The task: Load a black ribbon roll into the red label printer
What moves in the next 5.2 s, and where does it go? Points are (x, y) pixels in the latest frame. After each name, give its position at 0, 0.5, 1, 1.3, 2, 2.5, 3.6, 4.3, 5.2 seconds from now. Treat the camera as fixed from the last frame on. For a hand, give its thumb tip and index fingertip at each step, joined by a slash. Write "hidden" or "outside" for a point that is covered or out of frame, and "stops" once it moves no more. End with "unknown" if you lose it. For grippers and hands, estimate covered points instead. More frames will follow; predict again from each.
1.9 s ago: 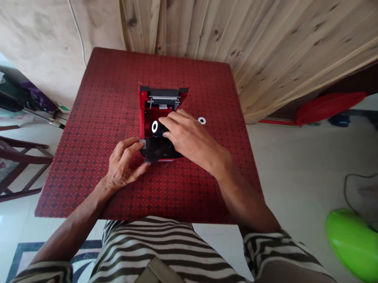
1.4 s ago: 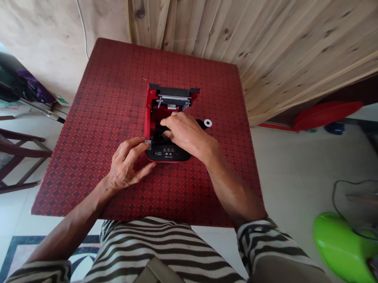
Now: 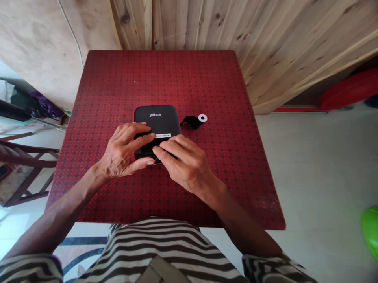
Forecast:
black ribbon roll with white core: hidden hidden (166, 135) (164, 135) (159, 135) (154, 135) (171, 151) (178, 181) (178, 181)
black ribbon roll with white core: (200, 120) (200, 120) (200, 120) (200, 120) (200, 120) (200, 120) (200, 120) (200, 120) (242, 160)
hinged lid of red label printer: (157, 122) (157, 122) (155, 99) stops
left hand: (152, 163)/(157, 138) (156, 171)/(157, 139) (149, 165)/(140, 148) stops
right hand: (159, 154)/(153, 153) (178, 154)/(175, 142) (183, 152)/(172, 146) (183, 153)/(171, 149) (182, 153)/(172, 148) (187, 146)/(180, 140) (165, 164)/(164, 150) (182, 190)/(176, 166) (202, 178)/(189, 156)

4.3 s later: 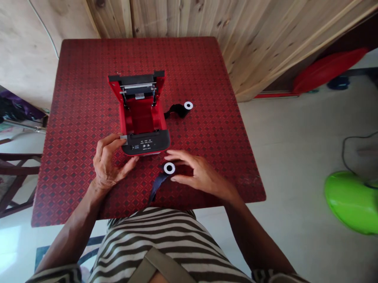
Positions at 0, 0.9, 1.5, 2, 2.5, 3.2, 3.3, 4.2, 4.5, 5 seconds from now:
black ribbon roll with white core: (187, 108) (224, 134) (154, 147) (143, 123) (144, 123) (142, 124) (142, 124) hidden hidden hidden
hinged lid of red label printer: (138, 86) (138, 86) (138, 86) (138, 86) (138, 86) (138, 86) (138, 86) (143, 113) stops
right hand: (174, 177)/(166, 155) (188, 159)/(175, 140) (172, 159)/(149, 152) (147, 126)/(142, 125) (146, 122)/(144, 124) (148, 136)/(142, 141) (150, 136)/(143, 141) (156, 140)/(145, 141) (158, 140)/(150, 139) (165, 133)/(161, 135)

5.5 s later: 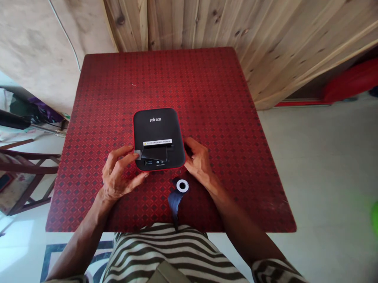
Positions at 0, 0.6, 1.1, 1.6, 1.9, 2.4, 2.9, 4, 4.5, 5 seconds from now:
black ribbon roll with white core: (181, 186) (181, 186) (181, 186) (181, 186) (181, 186) (181, 186) (181, 186) (155, 135) (156, 137) (154, 138)
black ribbon roll with white core: hidden (158, 140) (158, 140) (151, 133) (152, 135) (204, 118) (200, 119) stops
hinged lid of red label printer: (157, 127) (157, 122) (154, 102) stops
left hand: (148, 171)/(137, 155) (150, 170)/(138, 155) (150, 171)/(139, 155) (149, 170)/(137, 152) (149, 170)/(137, 152) (150, 169)/(138, 150) (152, 172)/(139, 151) (151, 171)/(139, 151) (150, 172)/(138, 151) (128, 108)/(123, 76)
right hand: (178, 146)/(174, 148) (179, 146)/(175, 148) (181, 135)/(177, 133) (155, 134)/(153, 135) (157, 137)/(152, 135) (198, 120)/(204, 115) (207, 146)/(212, 135) (159, 133)/(154, 138) (162, 135)/(148, 138) (156, 150)/(155, 153)

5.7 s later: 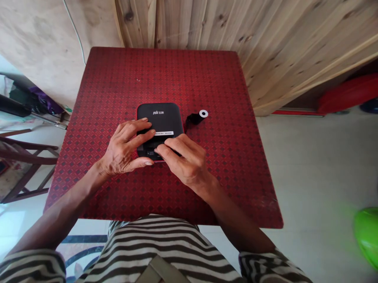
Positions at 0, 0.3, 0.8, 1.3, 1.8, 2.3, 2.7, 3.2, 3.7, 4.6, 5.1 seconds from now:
black ribbon roll with white core: hidden hidden hidden hidden hidden (159, 130) (154, 126) (162, 133) (181, 179) stops
black ribbon roll with white core: (201, 116) (201, 116) (201, 116) (201, 116) (201, 116) (201, 116) (201, 116) (201, 116) (201, 116) (205, 116) (162, 128)
hinged lid of red label printer: (159, 119) (159, 120) (159, 95) stops
left hand: (153, 165)/(158, 134) (155, 170)/(158, 135) (148, 165)/(143, 145) stops
right hand: (162, 149)/(156, 155) (163, 148)/(157, 153) (189, 147)/(183, 146) (183, 145)/(177, 149) (183, 145)/(177, 150) (186, 138)/(181, 138) (155, 125)/(151, 127) (164, 138)/(161, 129) (180, 185)/(177, 172) (198, 123)/(200, 113) (166, 134)/(158, 128)

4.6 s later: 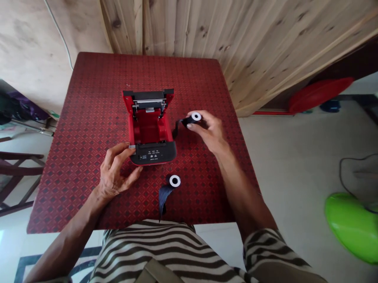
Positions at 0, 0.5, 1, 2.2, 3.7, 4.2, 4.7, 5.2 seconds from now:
black ribbon roll with white core: (194, 119) (152, 132) (147, 130) (150, 136) hidden hidden hidden (149, 134)
hinged lid of red label printer: (148, 101) (148, 101) (148, 101) (152, 99) (150, 125) (150, 125) (151, 121) (150, 100)
left hand: (140, 165)/(134, 148) (140, 167)/(135, 149) (142, 167)/(135, 149) (138, 106)/(136, 79) (140, 165)/(134, 151) stops
right hand: (188, 125)/(189, 116) (158, 137)/(150, 132) (155, 130)/(149, 135) (157, 150)/(150, 151) (173, 143)/(166, 143) (173, 146)/(164, 144) (174, 146)/(165, 144) (165, 134)/(159, 131)

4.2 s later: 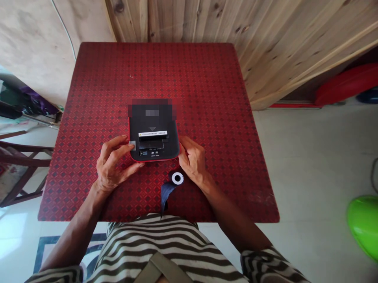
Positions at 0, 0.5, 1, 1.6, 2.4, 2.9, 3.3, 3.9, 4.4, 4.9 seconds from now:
black ribbon roll with white core: (177, 178) (177, 178) (177, 178) (177, 178) (177, 178) (177, 178) (192, 169) (150, 126) (150, 129) (150, 133)
black ribbon roll with white core: hidden hidden (150, 130) (149, 128) (192, 109) stops
hinged lid of red label printer: (152, 119) (153, 116) (150, 92) stops
left hand: (144, 162)/(134, 146) (144, 163)/(133, 146) (144, 163)/(134, 146) (144, 162)/(134, 144) (144, 161)/(134, 142) (147, 163)/(136, 143) (146, 163)/(135, 143) (145, 163)/(134, 143) (145, 162)/(135, 143) (131, 127)/(115, 91)
right hand: (177, 142)/(167, 140) (177, 142)/(168, 140) (167, 129)/(160, 126) (150, 129)/(146, 127) (188, 113)/(192, 107) (187, 179)/(187, 162) (186, 176)/(178, 164) (154, 124)/(149, 126) (157, 125)/(146, 129) (150, 141)/(150, 146)

